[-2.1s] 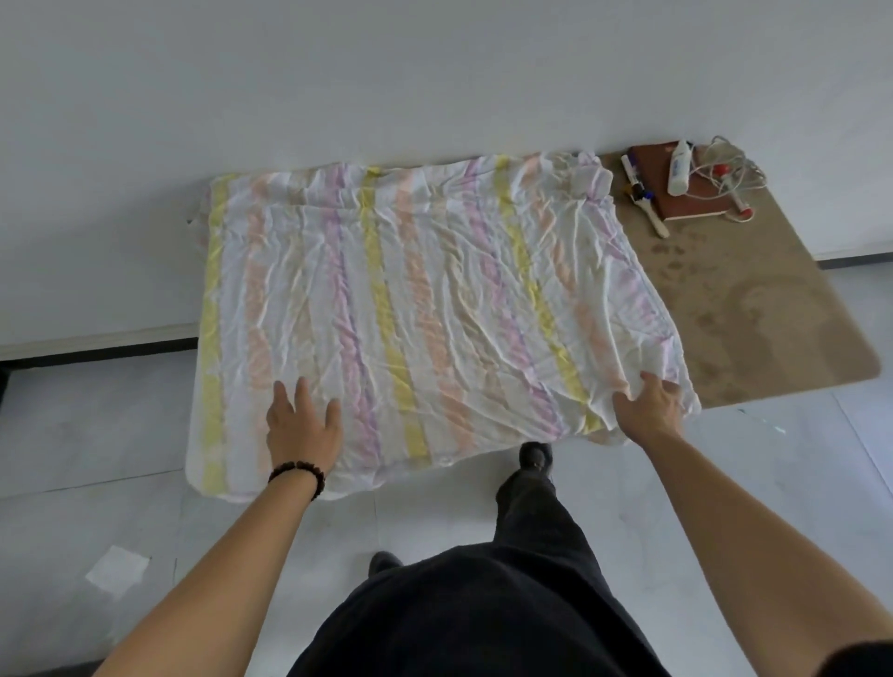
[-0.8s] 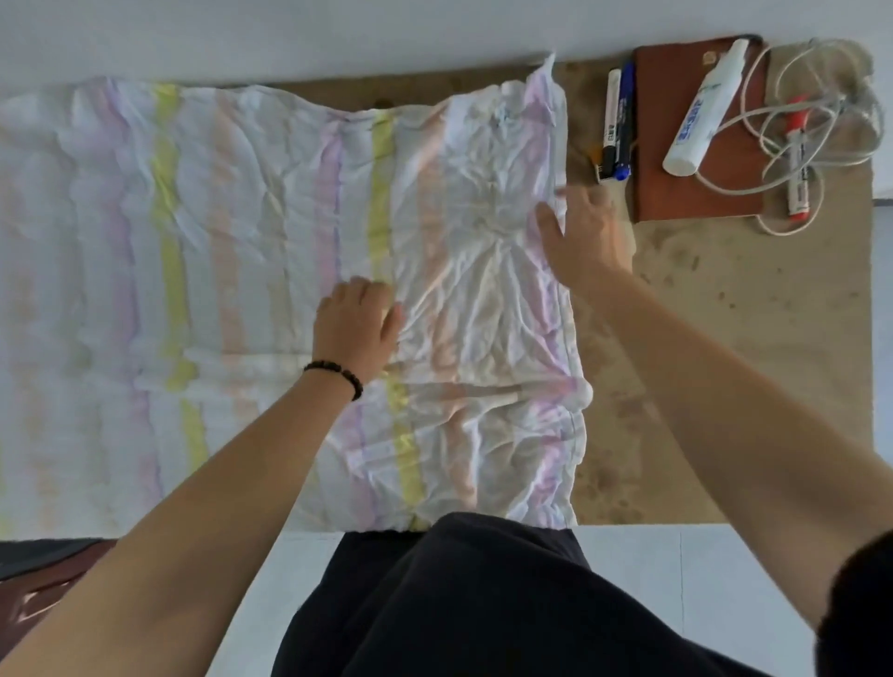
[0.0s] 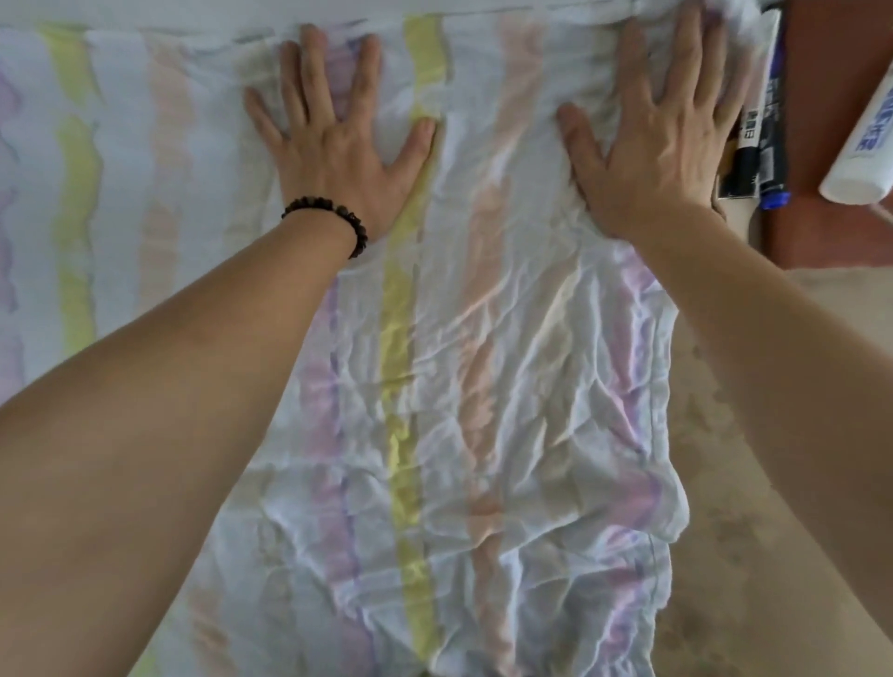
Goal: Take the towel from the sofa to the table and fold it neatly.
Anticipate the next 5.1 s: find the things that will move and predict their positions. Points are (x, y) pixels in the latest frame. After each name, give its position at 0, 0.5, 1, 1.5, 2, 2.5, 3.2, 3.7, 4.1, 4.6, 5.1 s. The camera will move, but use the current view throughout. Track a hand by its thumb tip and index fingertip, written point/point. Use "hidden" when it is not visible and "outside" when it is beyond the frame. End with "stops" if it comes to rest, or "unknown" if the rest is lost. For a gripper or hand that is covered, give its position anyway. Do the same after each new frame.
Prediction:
white towel with pastel stripes: (265, 349) (287, 361) (259, 367) (265, 406) (117, 410) (55, 388) (37, 421) (167, 382) (150, 390) (114, 422) (78, 531)
left hand: (425, 119)/(369, 44) (408, 111)/(353, 42) (332, 394)/(264, 341) (215, 390)/(212, 340) outside outside outside outside outside (29, 595)/outside (11, 671)/outside
right hand: (580, 99)/(643, 22) (522, 315)/(572, 232) (511, 329)/(554, 241) (449, 331)/(476, 252) outside/(5, 326) outside outside (94, 126)/(189, 58) (78, 137)/(160, 69) (57, 600)/(88, 529) (45, 672)/(71, 599)

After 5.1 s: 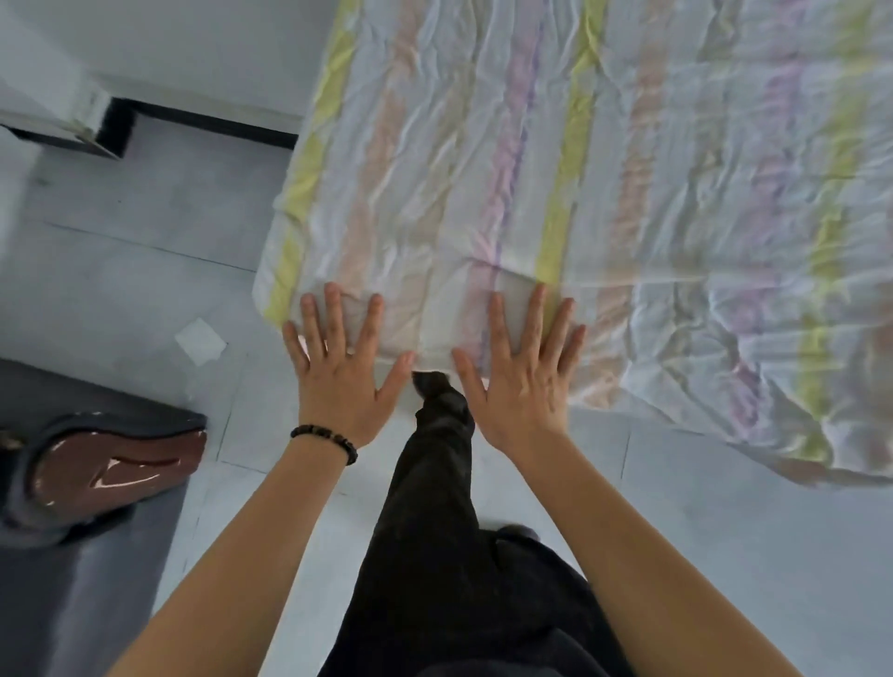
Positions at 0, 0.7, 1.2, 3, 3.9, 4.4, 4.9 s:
white towel with pastel stripes: (642, 181) (721, 252) (798, 196) outside outside outside outside
left hand: (405, 356)/(370, 298) (724, 411)/(687, 340) (713, 406)/(685, 335) outside outside outside outside
right hand: (460, 350)/(503, 293) (847, 449)/outside (877, 471)/outside outside outside outside outside

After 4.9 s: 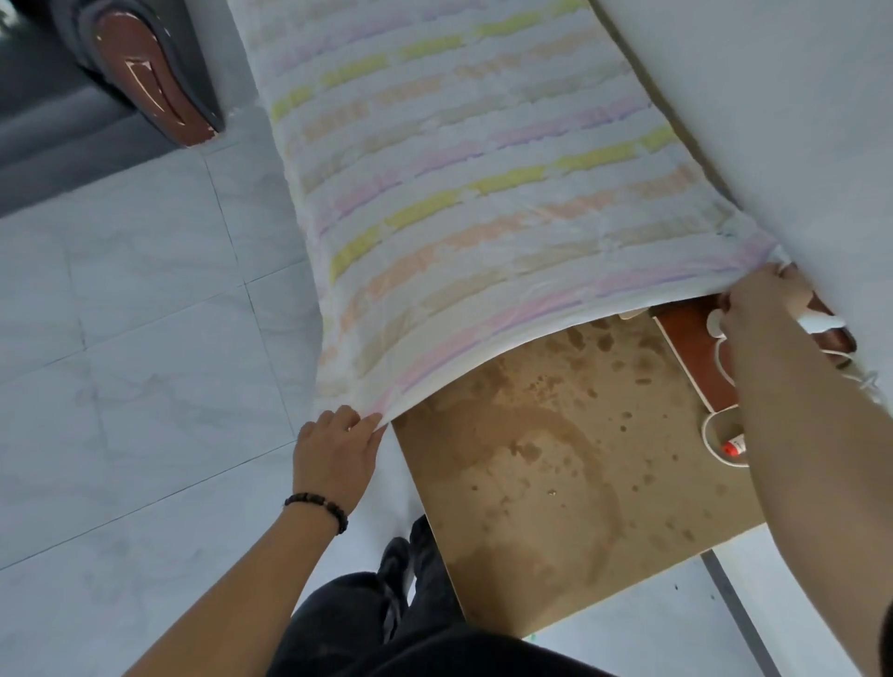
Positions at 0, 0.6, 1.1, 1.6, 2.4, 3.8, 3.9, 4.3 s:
white towel with pastel stripes: (467, 161) (445, 95) (372, 60) (352, 17) (385, 7) (431, 67) (429, 51) (414, 55)
left hand: (374, 438)/(369, 430) (269, 299)/(277, 282) (211, 124)/(210, 136) (189, 22)/(198, 49) (227, 4)/(219, 4) outside outside outside
right hand: (767, 269)/(764, 271) (770, 167)/(758, 160) (645, 8)/(657, 2) outside outside (607, 42)/(642, 55) (559, 15)/(599, 20) (453, 57)/(497, 62)

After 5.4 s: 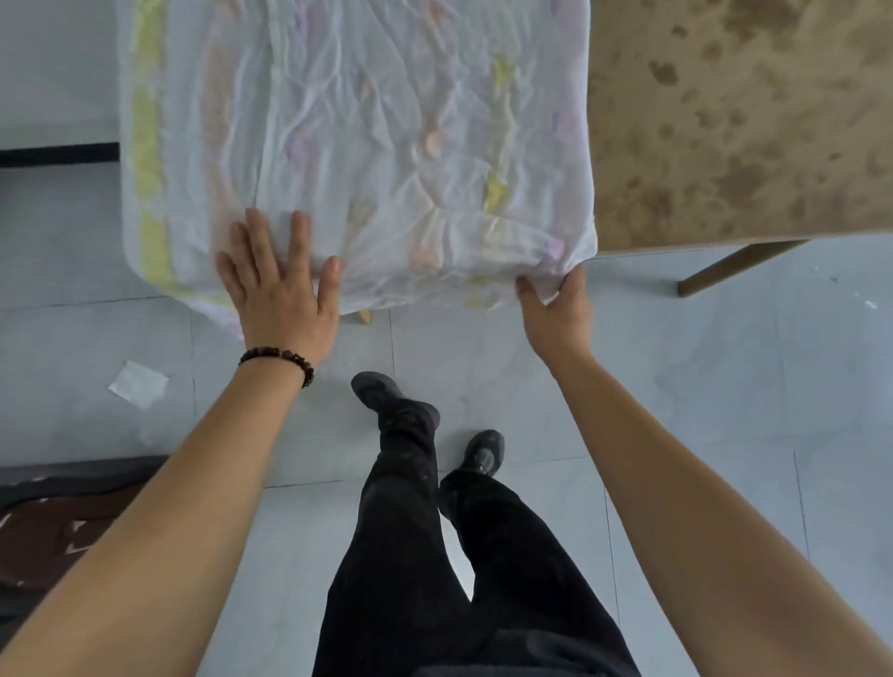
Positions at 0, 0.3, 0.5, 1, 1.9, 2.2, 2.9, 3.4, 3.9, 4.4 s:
white towel with pastel stripes: (363, 140) (363, 158) (353, 98) (313, 39) (335, 74) (284, 40) outside outside outside outside
left hand: (333, 261)/(296, 218) (334, 262)/(297, 217) (332, 264)/(296, 217) (159, 174)/(110, 143) (244, 186)/(276, 216) (128, 159)/(141, 174) outside outside (142, 210)/(159, 207) (84, 21)/outside
right hand: (527, 281)/(553, 263) (556, 284)/(595, 271) (534, 267)/(591, 218) (204, 68)/(191, 8) (113, 29)/outside (116, 33)/(117, 5) outside outside (146, 31)/outside (178, 31)/(197, 48)

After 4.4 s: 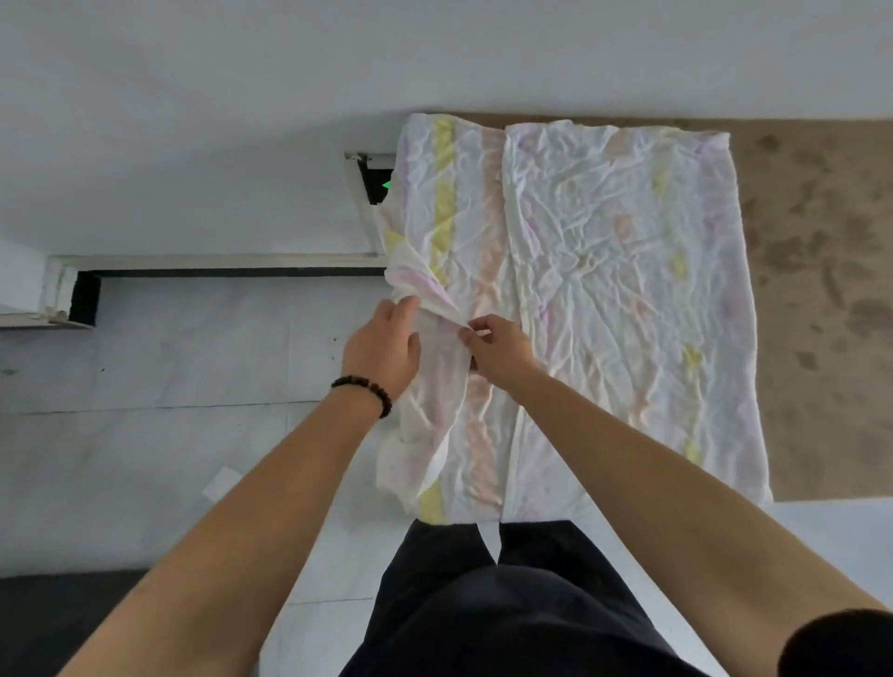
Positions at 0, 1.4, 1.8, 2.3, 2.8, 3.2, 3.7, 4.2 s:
white towel with pastel stripes: (572, 321) (620, 344) (671, 313) (650, 296) (609, 347) (627, 315) (614, 303) (616, 292)
left hand: (412, 333)/(414, 302) (653, 184)/(655, 171) (732, 264)/(730, 273) (725, 281)/(749, 261) (618, 271)/(627, 238) (550, 197)/(535, 186) (523, 145)/(511, 142) (508, 102)/(500, 104)
right hand: (464, 328)/(467, 332) (754, 427)/(740, 418) (765, 462)/(760, 458) (745, 461)/(760, 477) (724, 389)/(741, 382) (637, 251)/(621, 251) (740, 153)/(729, 173) (749, 130)/(736, 130)

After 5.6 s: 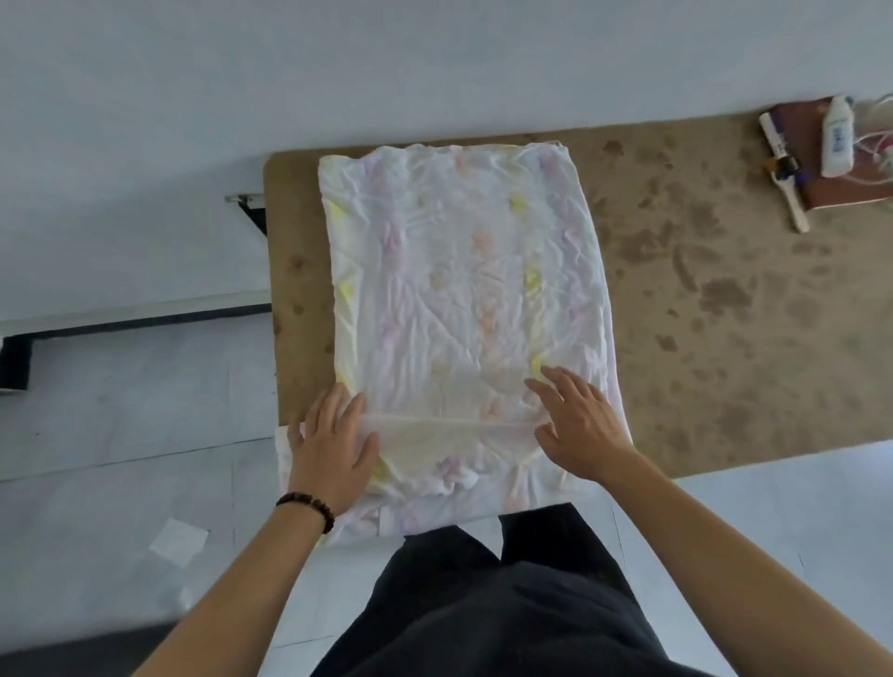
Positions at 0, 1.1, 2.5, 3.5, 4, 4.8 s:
white towel with pastel stripes: (467, 335) (507, 385) (528, 497) (512, 465) (504, 423) (492, 448)
left hand: (374, 433)/(361, 400) (481, 675)/(465, 659) outside/(498, 647) outside/(531, 620) (465, 558)/(450, 502) (421, 535)/(405, 529)
right hand: (544, 422)/(531, 382) (597, 450)/(578, 443) (631, 589)/(614, 589) (648, 524)/(647, 520) (611, 507)/(617, 477) (580, 523)/(592, 513)

